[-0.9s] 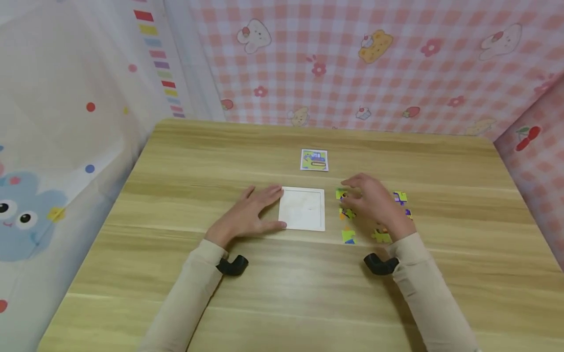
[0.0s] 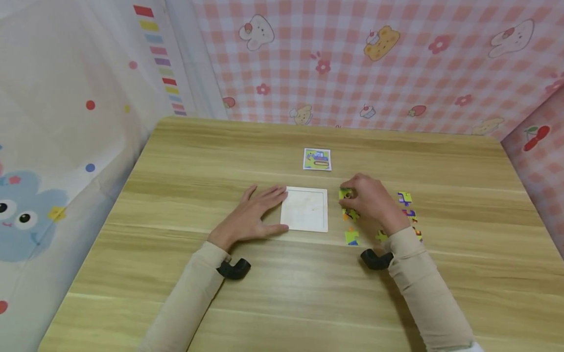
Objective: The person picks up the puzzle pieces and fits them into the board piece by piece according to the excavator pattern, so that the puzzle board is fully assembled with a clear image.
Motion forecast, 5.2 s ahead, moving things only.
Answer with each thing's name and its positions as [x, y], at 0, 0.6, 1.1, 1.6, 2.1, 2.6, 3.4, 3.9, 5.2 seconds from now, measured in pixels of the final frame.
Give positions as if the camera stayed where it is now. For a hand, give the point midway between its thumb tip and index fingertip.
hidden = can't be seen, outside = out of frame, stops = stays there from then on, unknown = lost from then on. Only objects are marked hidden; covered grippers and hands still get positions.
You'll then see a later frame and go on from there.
green corner puzzle piece with excavator arm joint: [345, 195] [345, 195] [345, 194] [345, 192] [323, 185] [296, 197] stops
right hand: [336, 195] [336, 195] [337, 195] [337, 194] [319, 181] [297, 193] [291, 198] [290, 198] [322, 182]

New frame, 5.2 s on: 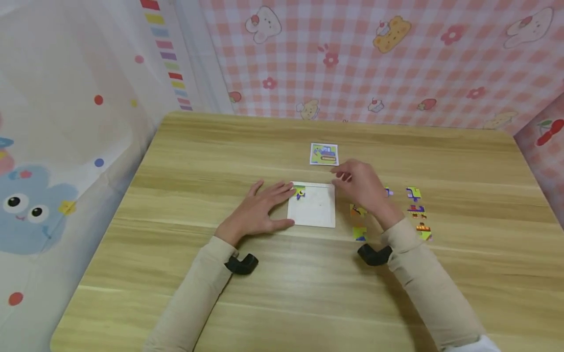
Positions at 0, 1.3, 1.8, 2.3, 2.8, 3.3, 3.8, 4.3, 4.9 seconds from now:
green edge puzzle piece with blue cab window: [388, 193] [382, 191] [382, 189] [375, 185] [330, 179] [313, 189] stops
right hand: [329, 178] [371, 190] [372, 191] [364, 185] [325, 179] [310, 186] [307, 188] [307, 190] [303, 192]

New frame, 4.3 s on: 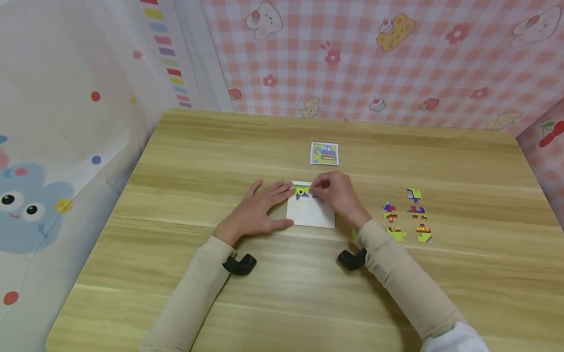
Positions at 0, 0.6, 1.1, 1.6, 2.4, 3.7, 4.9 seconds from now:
green corner puzzle piece with cab rear: [414, 195] [414, 195] [414, 195] [414, 195] [415, 194] [406, 172] [323, 193]
right hand: [307, 189] [303, 192] [303, 193] [324, 176] [406, 190] [396, 171] [323, 188]

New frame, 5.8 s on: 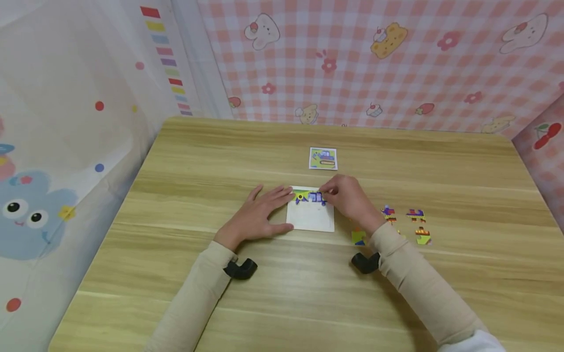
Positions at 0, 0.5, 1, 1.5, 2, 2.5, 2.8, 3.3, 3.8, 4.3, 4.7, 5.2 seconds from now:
green puzzle piece with orange bucket: [356, 214] [356, 214] [356, 214] [356, 214] [356, 214] [356, 214] [357, 213] [358, 213] [358, 213] [345, 204] [306, 203] [298, 206]
right hand: [319, 193] [316, 199] [315, 199] [315, 199] [318, 181] [361, 192] [348, 212] [347, 213] [347, 213] [336, 204] [307, 199] [299, 201]

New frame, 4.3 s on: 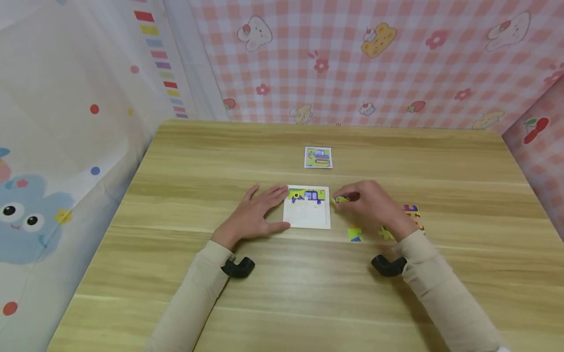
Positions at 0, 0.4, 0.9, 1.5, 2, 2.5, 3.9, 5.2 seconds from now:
green puzzle piece with orange bucket: [340, 201] [301, 201] [294, 205] stops
right hand: [331, 202] [302, 197] [294, 200] [294, 201] [294, 202] [292, 200] [293, 205] [374, 209]

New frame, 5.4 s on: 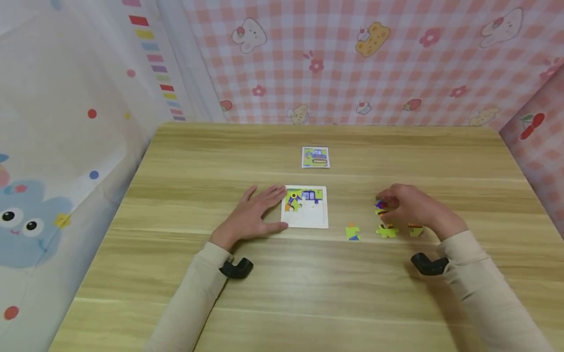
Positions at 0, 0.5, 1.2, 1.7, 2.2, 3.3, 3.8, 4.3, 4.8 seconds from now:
purple, red and orange puzzle piece: [382, 207] [383, 206] [362, 198] [312, 201] [303, 205] stops
right hand: [372, 208] [374, 206] [356, 193] [313, 195] [303, 201] [297, 206] stops

